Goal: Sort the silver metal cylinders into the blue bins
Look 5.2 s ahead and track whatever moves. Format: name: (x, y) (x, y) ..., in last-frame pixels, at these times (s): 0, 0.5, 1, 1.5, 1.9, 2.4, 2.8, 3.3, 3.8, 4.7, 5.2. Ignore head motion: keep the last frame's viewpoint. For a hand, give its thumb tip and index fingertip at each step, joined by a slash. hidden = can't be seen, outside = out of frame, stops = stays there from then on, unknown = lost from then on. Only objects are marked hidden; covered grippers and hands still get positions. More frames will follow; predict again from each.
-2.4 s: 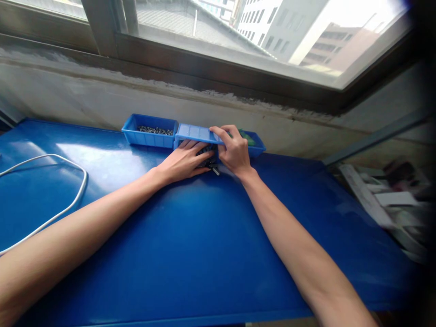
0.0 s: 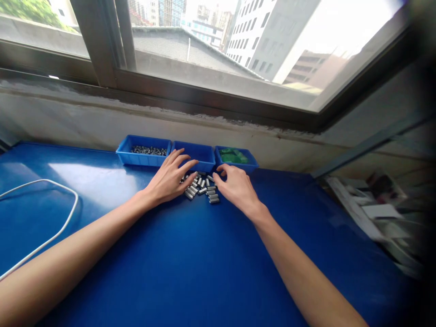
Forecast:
long blue plastic bin: (144, 151) (144, 151) (144, 151) (144, 151) (138, 151) (141, 144) (152, 155) (163, 159) (184, 159) (171, 151) (131, 145)
bunch of silver metal cylinders: (202, 186) (190, 185) (187, 183) (181, 188) stops
bunch of small dark metal parts: (149, 151) (149, 151) (149, 151) (149, 151) (139, 149) hidden hidden hidden hidden (185, 180) (185, 180)
left hand: (195, 175)/(198, 162) (170, 180)/(167, 171) (175, 177)/(176, 179) (152, 166)/(156, 171) (143, 156)/(151, 166) (141, 149)/(160, 149) (160, 158)/(163, 154) (176, 173)/(167, 157) (190, 172)/(180, 145) (181, 162)/(167, 137) (133, 143)/(140, 145)
right hand: (215, 173)/(215, 172) (201, 193)/(211, 176) (198, 191)/(201, 179) (170, 161)/(167, 155) (150, 156)/(151, 156) (150, 151)/(150, 151) (192, 170)/(186, 162) (193, 187)/(182, 167) (196, 185)/(187, 172) (199, 183)/(189, 170) (150, 171)/(152, 165)

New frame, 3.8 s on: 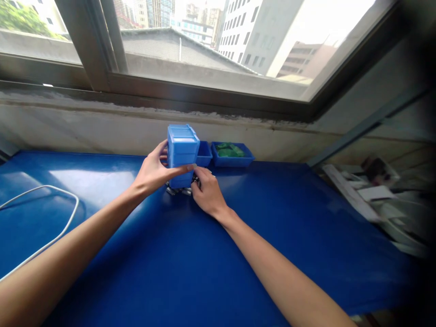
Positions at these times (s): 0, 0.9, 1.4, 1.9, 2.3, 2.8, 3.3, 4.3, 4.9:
long blue plastic bin: (182, 156) (168, 149) (130, 146) (141, 152) stops
blue plastic bin: (232, 154) (232, 154) (232, 154) (232, 154) (232, 154) (232, 154) (242, 166) (212, 161) (212, 153)
left hand: (188, 168)/(178, 143) (179, 159)/(164, 136) (132, 144)/(138, 146) (122, 150)/(104, 145) (144, 158)/(127, 138) (176, 171)/(181, 153) (217, 187)/(216, 177) (197, 199)/(179, 148) (196, 191)/(192, 162)
right hand: (196, 181)/(186, 169) (198, 178)/(188, 167) (150, 170)/(151, 164) (162, 160)/(158, 158) (164, 162)/(159, 153) (226, 153)/(226, 148) (241, 175)/(251, 166) (215, 176)/(206, 135) (212, 169)/(200, 132)

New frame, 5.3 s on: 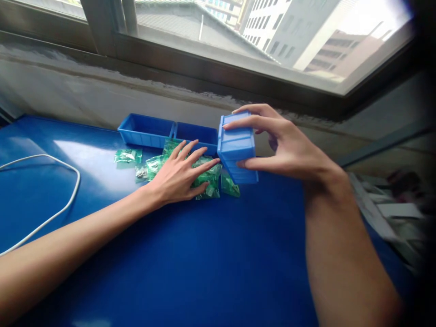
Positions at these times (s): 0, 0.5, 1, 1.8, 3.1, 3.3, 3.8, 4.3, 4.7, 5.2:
blue plastic bin: (237, 147) (263, 143) (241, 145) stops
small green parts bag: (230, 185) (230, 185) (230, 185) (227, 179) (226, 165) (222, 165) (221, 164) (225, 163) (226, 160) (231, 151)
small green parts bag: (128, 157) (128, 157) (128, 157) (123, 156) (146, 156) stops
left hand: (207, 182)/(217, 161) (220, 174)/(216, 163) (224, 170)/(220, 158) (184, 171)/(177, 151) (193, 177)/(198, 174) (191, 174)/(194, 175) (193, 174)/(194, 175) (197, 176)/(195, 173) (209, 163)/(209, 158) (225, 155)/(221, 142)
right hand: (235, 163)/(226, 129) (277, 147)/(287, 126) (249, 158)/(252, 152) (232, 184)/(229, 178) (236, 161)/(235, 175) (227, 164)/(233, 178) (224, 166)/(228, 178) (230, 170)/(229, 160) (230, 164)/(226, 159) (236, 156)/(238, 151)

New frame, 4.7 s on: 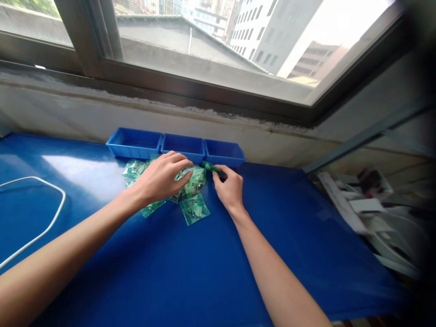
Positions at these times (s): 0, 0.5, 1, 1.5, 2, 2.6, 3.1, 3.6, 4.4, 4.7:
small green parts bag: (211, 168) (213, 160) (220, 149) (214, 151) (214, 151) (214, 151) hidden hidden hidden hidden
small green parts bag: hidden (195, 177) (195, 177) (195, 167) (202, 160) (212, 155) (218, 152) hidden hidden hidden
small green parts bag: hidden hidden hidden hidden (190, 180) (194, 177) (193, 174) (201, 166) hidden hidden
small green parts bag: hidden hidden hidden hidden hidden hidden hidden (193, 189) (200, 166) (221, 155)
left hand: (192, 173)/(194, 168) (206, 165)/(204, 152) (198, 166)/(200, 160) (191, 168)/(198, 164) (196, 159)/(196, 156) (199, 179)/(204, 170) (196, 185)/(199, 164) (202, 166)/(197, 165) (198, 164)/(194, 160) (197, 175)/(193, 174)
right hand: (215, 171)/(211, 167) (217, 165)/(220, 160) (222, 161)/(228, 154) (216, 166)/(218, 161) (204, 170)/(203, 173) (223, 164)/(225, 155) (198, 177)/(207, 175) (209, 169)/(213, 163) (208, 170)/(209, 168) (224, 162)/(227, 156)

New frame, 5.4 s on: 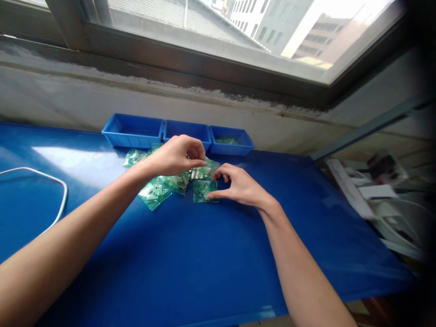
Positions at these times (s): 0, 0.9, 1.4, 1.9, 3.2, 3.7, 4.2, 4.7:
small green parts bag: (205, 191) (211, 166) (211, 164) hidden hidden hidden hidden hidden
small green parts bag: hidden hidden hidden (200, 163) (217, 153) (229, 138) hidden hidden
small green parts bag: (177, 182) (177, 182) (177, 182) (177, 182) (177, 182) (178, 175) (177, 174) (193, 143)
left hand: (204, 165)/(202, 163) (209, 158)/(203, 154) (211, 152)/(204, 152) (204, 170)/(205, 156) (220, 151)/(212, 151) (182, 179)/(188, 164) (179, 174)/(181, 166) (195, 148)/(189, 149)
right hand: (207, 197)/(213, 182) (218, 160)/(214, 160) (215, 165)/(216, 163) (238, 154)/(239, 147) (218, 160)/(218, 161) (232, 149)/(235, 144) (227, 153)/(225, 150) (226, 154)/(223, 152)

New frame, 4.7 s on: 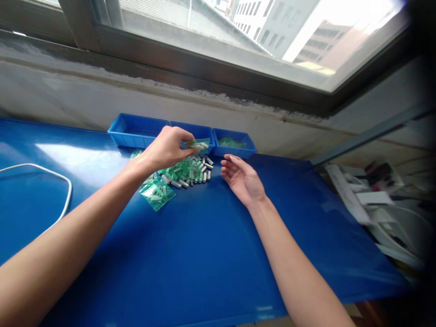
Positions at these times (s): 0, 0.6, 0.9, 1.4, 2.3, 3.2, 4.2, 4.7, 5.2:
small green parts bag: (198, 145) (211, 161) (233, 142) (233, 142) hidden hidden hidden hidden hidden
small green parts bag: (185, 169) (185, 169) (193, 168) (198, 167) (210, 161) (232, 142) (230, 141) hidden hidden
small green parts bag: (157, 193) (157, 193) (157, 193) (157, 193) (157, 193) (157, 193) (163, 189) (182, 175) (202, 161)
left hand: (199, 150)/(193, 151) (217, 163)/(201, 167) (197, 172)/(196, 158) (197, 167)/(200, 159) (210, 159)/(204, 157) (174, 183)/(174, 174) (164, 191)/(170, 175) (190, 174)/(193, 157) (201, 156)/(195, 152)
right hand: (230, 157)/(227, 155) (216, 166)/(216, 165) (236, 150)/(239, 148) (229, 155)/(226, 155) (215, 164)/(215, 167) (232, 149)/(237, 150) (224, 149)/(223, 147) (190, 171)/(192, 172) (208, 162)/(209, 163)

